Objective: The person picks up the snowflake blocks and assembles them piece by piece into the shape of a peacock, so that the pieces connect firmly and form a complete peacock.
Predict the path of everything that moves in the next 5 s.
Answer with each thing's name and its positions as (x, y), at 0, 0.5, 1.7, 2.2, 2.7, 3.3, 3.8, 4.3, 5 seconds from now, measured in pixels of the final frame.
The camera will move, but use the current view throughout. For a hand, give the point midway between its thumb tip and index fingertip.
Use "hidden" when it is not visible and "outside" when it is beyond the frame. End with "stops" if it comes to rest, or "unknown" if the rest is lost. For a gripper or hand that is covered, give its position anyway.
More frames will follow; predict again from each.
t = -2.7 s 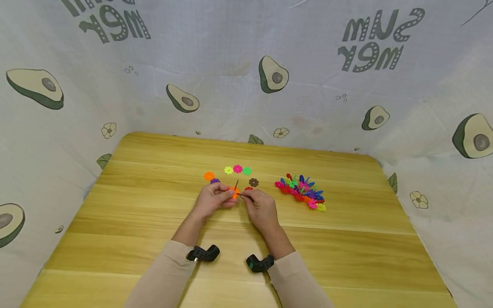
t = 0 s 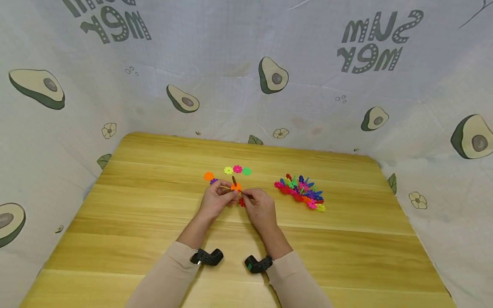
orange and brown snowflake block assembly: (236, 187) (234, 186) (236, 185) (235, 185) (227, 180) (229, 183) (230, 184) (232, 187) (235, 195)
brown snowflake block: (243, 194) (242, 192) (243, 192) (242, 192) (236, 183) stops
red snowflake block: (242, 202) (242, 202) (242, 202) (242, 202) (244, 200) (244, 188) stops
left hand: (244, 191) (241, 189) (243, 190) (242, 189) (234, 183) (237, 183) (240, 184) (243, 187) (244, 186)

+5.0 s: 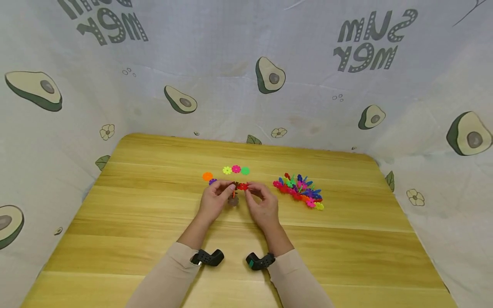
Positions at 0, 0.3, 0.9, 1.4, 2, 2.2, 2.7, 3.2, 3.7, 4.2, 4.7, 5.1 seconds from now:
multicolored snowflake block peacock body: (299, 190) (299, 190) (292, 187) (289, 189) (288, 189) (287, 190) (286, 188) (269, 187) (256, 189) stops
right hand: (258, 189) (290, 180) (310, 185) (304, 185) (302, 188) (302, 188) (300, 187) (283, 183) (268, 184) stops

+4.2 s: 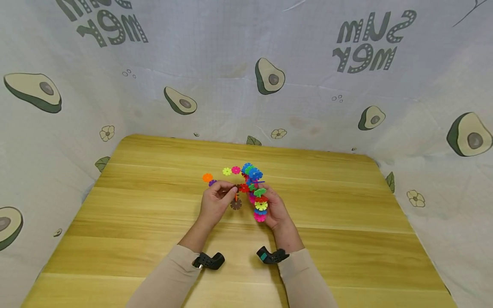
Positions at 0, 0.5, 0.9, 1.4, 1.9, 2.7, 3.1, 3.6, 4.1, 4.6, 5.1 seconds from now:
multicolored snowflake block peacock body: (256, 190) (255, 190) (254, 190) (253, 191) (274, 187) (293, 188) (298, 190) stops
orange and brown snowflake block assembly: (236, 198) (236, 198) (237, 200) (236, 203) (262, 184) (282, 187) (295, 184) stops
purple snowflake block: (212, 182) (212, 182) (212, 182) (212, 182) (212, 182) (212, 182) (212, 182) (212, 182) (214, 192) (215, 192) (223, 189)
orange snowflake block: (207, 177) (207, 177) (207, 177) (207, 177) (207, 177) (207, 177) (209, 178) (210, 175) (220, 182) (225, 185) (225, 185)
green snowflake block: (245, 172) (245, 172) (245, 172) (245, 172) (245, 172) (245, 172) (245, 172) (245, 172) (245, 181) (245, 190) (233, 188)
left hand: (245, 190) (246, 190) (246, 190) (250, 193) (247, 189) (238, 184) (220, 180) (222, 184) (230, 191) (228, 194) (230, 186)
right hand: (268, 186) (266, 187) (265, 187) (265, 184) (290, 178) (320, 182) (334, 185) (280, 177) (245, 181) (252, 190) (241, 190)

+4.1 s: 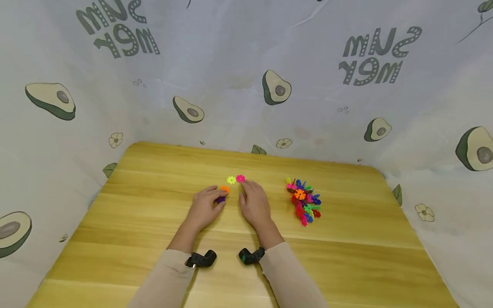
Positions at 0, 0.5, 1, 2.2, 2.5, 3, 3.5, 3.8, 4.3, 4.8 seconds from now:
purple snowflake block: (220, 199) (221, 200) (229, 197) (222, 193) (223, 191) (227, 193) (230, 195) (230, 195) (223, 190) (228, 193)
orange snowflake block: (225, 190) (230, 193) (230, 193) (231, 199) (233, 202) (235, 196) (238, 197) (237, 197) (239, 193) (237, 191)
green snowflake block: (250, 189) (250, 198) (238, 196) (220, 185) (222, 184) (227, 186) (230, 188) (231, 189) (220, 185) (227, 187)
left hand: (235, 199) (233, 202) (235, 194) (228, 187) (230, 189) (234, 193) stops
right hand: (250, 189) (257, 198) (246, 198) (240, 201) (242, 202) (244, 199) (244, 199) (243, 199) (247, 195) (248, 193)

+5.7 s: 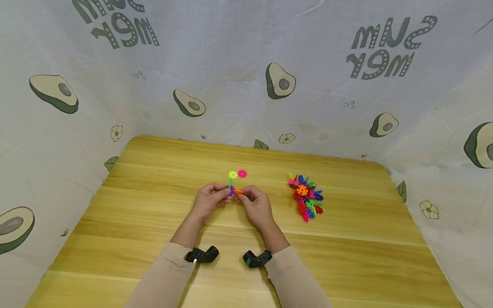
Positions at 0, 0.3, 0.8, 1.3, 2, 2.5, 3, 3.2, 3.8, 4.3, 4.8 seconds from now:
purple snowflake block: (231, 190) (232, 193) (222, 185) (222, 184) (227, 185) (231, 187) (233, 187) (233, 188) (222, 183) (228, 186) (231, 187)
orange snowflake block: (239, 192) (239, 194) (233, 186) (228, 178) (228, 177) (231, 179) (233, 180) (232, 180) (216, 179) (222, 182) (228, 184)
green snowflake block: (230, 182) (232, 184) (218, 181) (218, 183) (218, 185) (222, 187) (224, 188) (224, 189) (213, 188) (219, 192) (223, 194)
yellow snowflake block: (233, 175) (233, 175) (233, 175) (234, 193) (231, 203) (239, 194) (239, 194) (239, 194) (228, 187) (232, 189) (235, 187)
pink snowflake block: (242, 174) (242, 174) (242, 174) (243, 188) (239, 202) (239, 202) (239, 202) (239, 202) (242, 199) (239, 192) (240, 191)
left hand: (237, 190) (238, 192) (229, 185) (227, 180) (231, 186) (236, 188) (239, 190) (239, 190) (229, 187) (236, 191) (241, 192)
right hand: (246, 195) (245, 198) (247, 187) (241, 199) (239, 204) (248, 197) (248, 197) (247, 197) (250, 200) (250, 195) (248, 193)

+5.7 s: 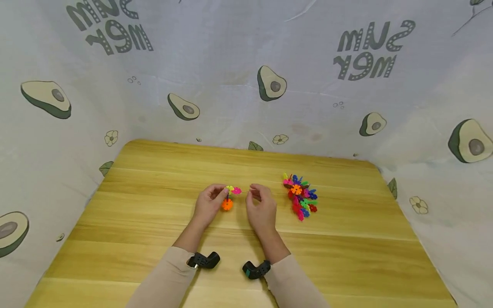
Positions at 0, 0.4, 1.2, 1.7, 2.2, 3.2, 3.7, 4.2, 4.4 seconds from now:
multicolored snowflake block peacock body: (300, 195) (297, 191) (280, 196) (280, 196) (267, 190) (256, 193) (253, 195) (249, 195) (248, 195)
orange and brown snowflake block assembly: (296, 189) (295, 190) hidden hidden hidden hidden hidden (263, 200) (262, 201)
right hand: (260, 189) (315, 181) (303, 184) (297, 190) (285, 188) (274, 188) (271, 189) (270, 189) (267, 189)

